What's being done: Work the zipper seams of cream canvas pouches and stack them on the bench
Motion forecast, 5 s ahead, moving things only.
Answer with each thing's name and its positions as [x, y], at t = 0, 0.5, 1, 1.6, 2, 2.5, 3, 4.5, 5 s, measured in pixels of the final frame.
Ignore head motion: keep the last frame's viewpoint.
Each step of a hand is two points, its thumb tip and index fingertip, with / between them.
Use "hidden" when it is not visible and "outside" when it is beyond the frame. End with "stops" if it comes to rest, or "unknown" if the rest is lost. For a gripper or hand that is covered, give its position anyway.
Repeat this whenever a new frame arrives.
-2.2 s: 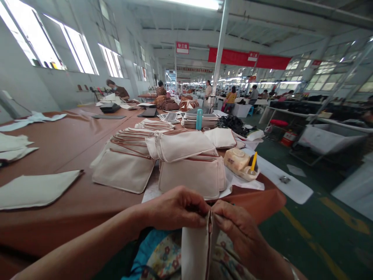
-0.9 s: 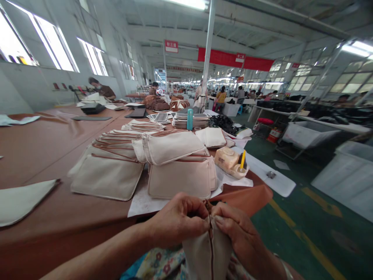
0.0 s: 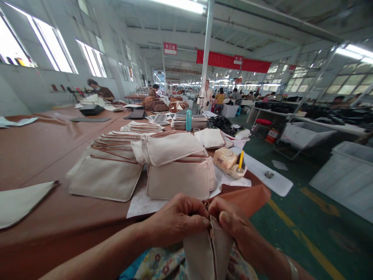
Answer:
cream canvas pouch with brown zipper: [208, 250] [211, 253] [209, 259] [211, 271] [220, 272] [217, 272] outside [284, 234] [243, 246]
left hand: [212, 227]/[207, 235] [203, 224]/[205, 232] [206, 221]/[210, 236] [223, 230]/[209, 244] [223, 231]/[204, 242] [212, 202]/[212, 241] [216, 259]/[215, 259] unknown
right hand: [213, 216]/[214, 227] [215, 222]/[216, 225] [222, 230]/[218, 237] [229, 240]/[220, 229] [225, 230]/[229, 253] [230, 241]/[236, 254] [234, 263]/[237, 267] [268, 192]/[257, 204] unknown

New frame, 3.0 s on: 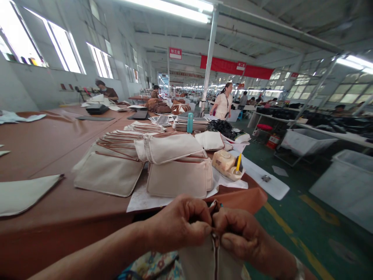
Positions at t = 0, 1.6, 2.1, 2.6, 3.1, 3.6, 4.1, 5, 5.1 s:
cream canvas pouch with brown zipper: [210, 259] [267, 223] [230, 231] [189, 239] [195, 237] [190, 240] [194, 245] [198, 250] [199, 250]
right hand: [221, 241]/[224, 247] [255, 186]/[247, 198] unknown

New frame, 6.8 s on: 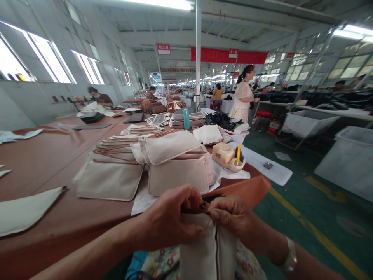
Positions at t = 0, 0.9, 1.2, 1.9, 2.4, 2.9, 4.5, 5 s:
cream canvas pouch with brown zipper: [208, 249] [203, 257] [204, 256] [202, 262] [201, 259] [204, 268] [195, 238] [176, 146]
left hand: [201, 234]/[201, 214] [194, 213]/[195, 220] [201, 216]/[202, 215] [197, 223]/[198, 226] [208, 203]/[197, 230] [212, 234]/[193, 238] [194, 199]/[180, 217] unknown
right hand: [211, 213]/[214, 227] [202, 225]/[204, 239] [206, 220]/[214, 238] [207, 222]/[218, 240] [210, 233]/[211, 242] [211, 241]/[209, 244] [212, 198]/[205, 179] [200, 124]/[198, 129]

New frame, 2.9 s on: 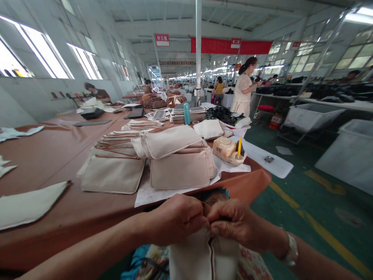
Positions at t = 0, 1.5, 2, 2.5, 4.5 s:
cream canvas pouch with brown zipper: [204, 255] [197, 226] [177, 142] [211, 128] [211, 128]
cream canvas pouch with brown zipper: [173, 141] [173, 141] [173, 141] [173, 141] [143, 188]
left hand: [212, 224]/[193, 228] [194, 190]/[180, 208] unknown
right hand: [211, 230]/[209, 233] [212, 189]/[205, 172] [199, 117]/[197, 122] [205, 134]/[206, 134] unknown

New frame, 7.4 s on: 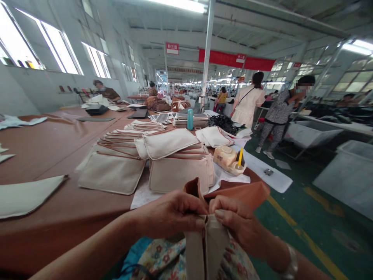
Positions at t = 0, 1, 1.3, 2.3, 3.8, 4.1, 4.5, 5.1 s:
cream canvas pouch with brown zipper: [205, 241] [207, 243] [207, 245] [207, 249] [189, 246] [174, 231] [185, 249] [191, 249]
left hand: [211, 230]/[206, 236] [205, 220]/[202, 226] [204, 223]/[204, 229] [212, 229]/[205, 234] [173, 219]/[169, 209] [190, 221]/[181, 215] [178, 228]/[182, 224] [204, 223]/[201, 226]
right hand: [215, 215]/[218, 228] [208, 217]/[211, 220] [210, 220]/[209, 221] [215, 215]/[218, 231] [205, 215]/[216, 219] [207, 221]/[204, 212] [202, 230]/[212, 226] [206, 220]/[206, 218]

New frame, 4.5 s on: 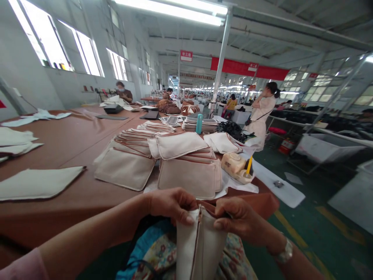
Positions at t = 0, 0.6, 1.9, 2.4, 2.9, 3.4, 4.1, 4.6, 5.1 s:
cream canvas pouch with brown zipper: [199, 243] [204, 244] [223, 245] [224, 251] [220, 253] [227, 251] [230, 255] [223, 256] [221, 240]
left hand: [195, 222]/[195, 221] [218, 221]/[213, 224] [225, 219]/[219, 228] [221, 217]/[213, 230] [227, 212]/[222, 234] [232, 227]/[225, 239] [231, 222]/[222, 236] [219, 230]/[220, 233] [227, 214]/[211, 228]
right hand: [216, 227]/[224, 226] [218, 219]/[217, 218] [227, 210]/[225, 220] [221, 220]/[222, 222] [230, 229]/[228, 235] [238, 214]/[233, 228] [234, 227]/[239, 242] [232, 230]/[234, 241] [229, 213]/[223, 219]

